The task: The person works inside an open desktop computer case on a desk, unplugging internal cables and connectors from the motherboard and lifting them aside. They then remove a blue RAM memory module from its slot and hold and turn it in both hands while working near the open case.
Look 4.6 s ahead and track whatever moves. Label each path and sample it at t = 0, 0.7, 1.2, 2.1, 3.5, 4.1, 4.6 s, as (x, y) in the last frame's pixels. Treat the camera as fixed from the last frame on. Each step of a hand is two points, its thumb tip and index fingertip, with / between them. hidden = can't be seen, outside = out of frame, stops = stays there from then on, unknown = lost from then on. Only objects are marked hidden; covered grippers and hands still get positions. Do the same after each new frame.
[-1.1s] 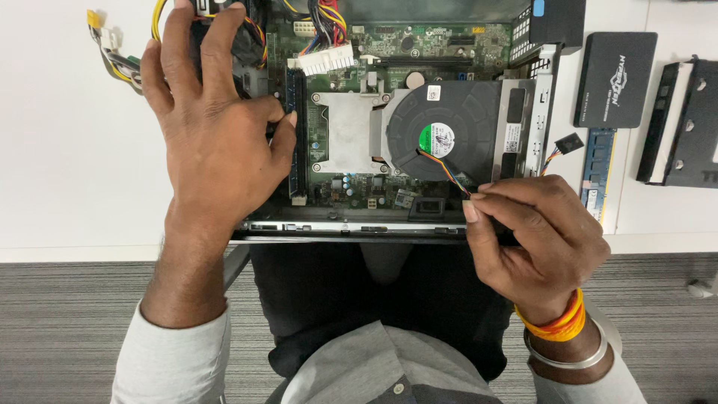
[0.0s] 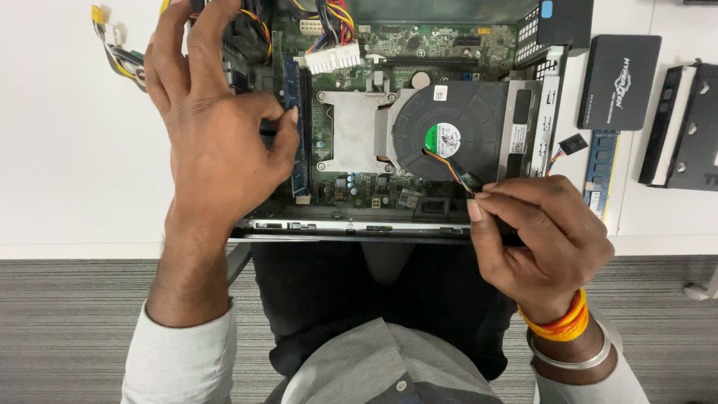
blue RAM memory module: (296, 127) (277, 101) (349, 120) (380, 146) (386, 159) (368, 223) (380, 191)
left hand: (280, 129)/(273, 132) (269, 112)/(266, 118) (330, 114)/(327, 130) (364, 153)/(363, 163) (378, 163)/(371, 179) (335, 242)/(350, 236) (349, 198)/(342, 189)
right hand: (477, 195)/(485, 197) (479, 185)/(489, 184) (426, 150)/(420, 111) (415, 113)/(390, 108) (410, 83)/(402, 101) (493, 66)/(445, 78) (464, 76)/(429, 92)

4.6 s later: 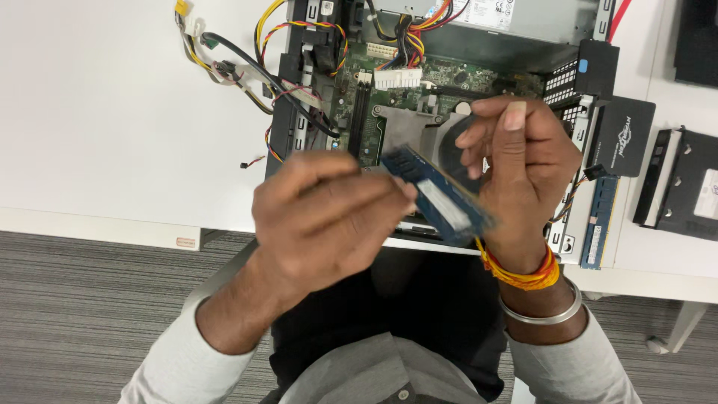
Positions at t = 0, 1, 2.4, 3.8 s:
blue RAM memory module: (438, 194) (428, 184) (416, 165) (407, 140)
left hand: (406, 198)/(403, 189) (416, 180)/(412, 184) (403, 165)/(400, 166) (403, 154)/(399, 154)
right hand: (513, 108)/(474, 119) (449, 111)/(444, 151) (441, 124)/(437, 157) (448, 136)/(433, 126)

